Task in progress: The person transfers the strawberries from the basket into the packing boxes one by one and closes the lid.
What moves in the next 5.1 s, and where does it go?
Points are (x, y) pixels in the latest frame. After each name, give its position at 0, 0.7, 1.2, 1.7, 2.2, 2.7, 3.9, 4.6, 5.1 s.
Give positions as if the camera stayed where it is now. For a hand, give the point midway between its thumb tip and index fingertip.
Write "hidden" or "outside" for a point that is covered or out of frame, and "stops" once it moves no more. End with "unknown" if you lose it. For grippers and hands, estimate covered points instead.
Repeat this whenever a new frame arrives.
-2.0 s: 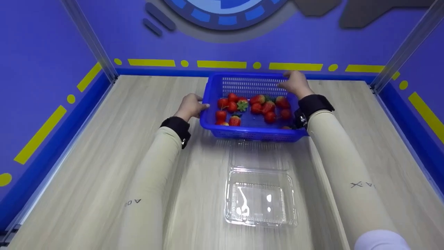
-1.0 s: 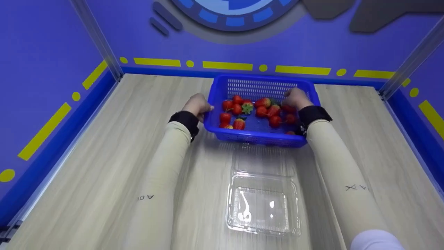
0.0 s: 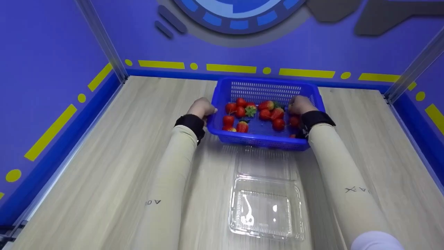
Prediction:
red strawberry with yellow top: (291, 110) (292, 103) (295, 86) (305, 83) (295, 130) (282, 185) (271, 207) stops
left hand: (216, 115) (217, 115) (213, 97) (225, 103) (233, 158) (236, 188) (239, 194) stops
right hand: (294, 112) (294, 106) (295, 90) (305, 88) (294, 134) (281, 189) (270, 210) stops

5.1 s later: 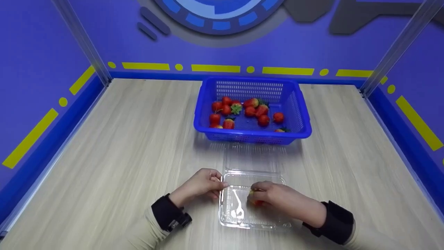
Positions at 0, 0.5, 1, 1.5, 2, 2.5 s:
left hand: (229, 188) (229, 188) (221, 181) (202, 138) (196, 88) (196, 96)
right hand: (258, 203) (257, 203) (260, 198) (274, 152) (278, 90) (276, 92)

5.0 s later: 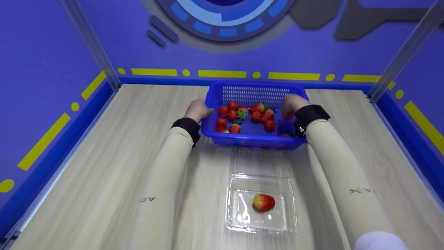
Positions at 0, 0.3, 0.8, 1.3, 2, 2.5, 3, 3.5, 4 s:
small red strawberry: (287, 115) (284, 109) (283, 92) (288, 117) (282, 172) (281, 193) (276, 197) (273, 201) (269, 202)
left hand: (211, 113) (211, 104) (225, 105) (234, 132) (227, 174) (229, 190) (233, 195) stops
right hand: (291, 115) (286, 112) (281, 99) (285, 122) (280, 176) (280, 198) (276, 201) (274, 204) (272, 203)

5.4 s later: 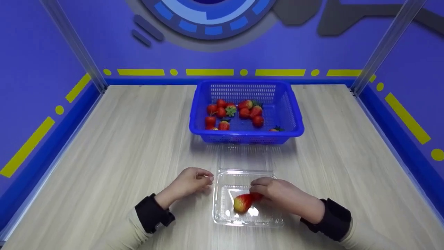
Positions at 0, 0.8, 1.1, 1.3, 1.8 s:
left hand: (215, 181) (196, 133) (192, 105) (193, 97) (192, 99)
right hand: (258, 197) (270, 164) (273, 131) (277, 111) (275, 86)

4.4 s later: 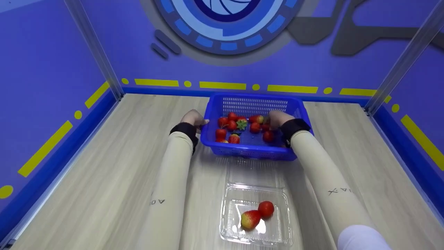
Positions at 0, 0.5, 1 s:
large strawberry with green leaves: (266, 126) (267, 114) (270, 94)
left hand: (210, 126) (209, 125) (215, 110)
right hand: (273, 131) (269, 117) (271, 95)

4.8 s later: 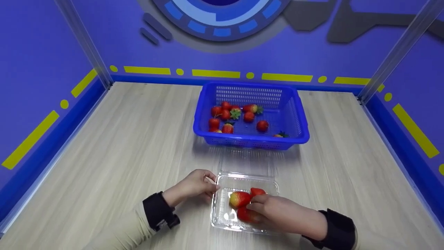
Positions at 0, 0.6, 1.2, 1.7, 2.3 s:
left hand: (221, 189) (222, 190) (216, 177) (208, 139) (202, 87)
right hand: (253, 217) (255, 221) (263, 204) (273, 165) (281, 105)

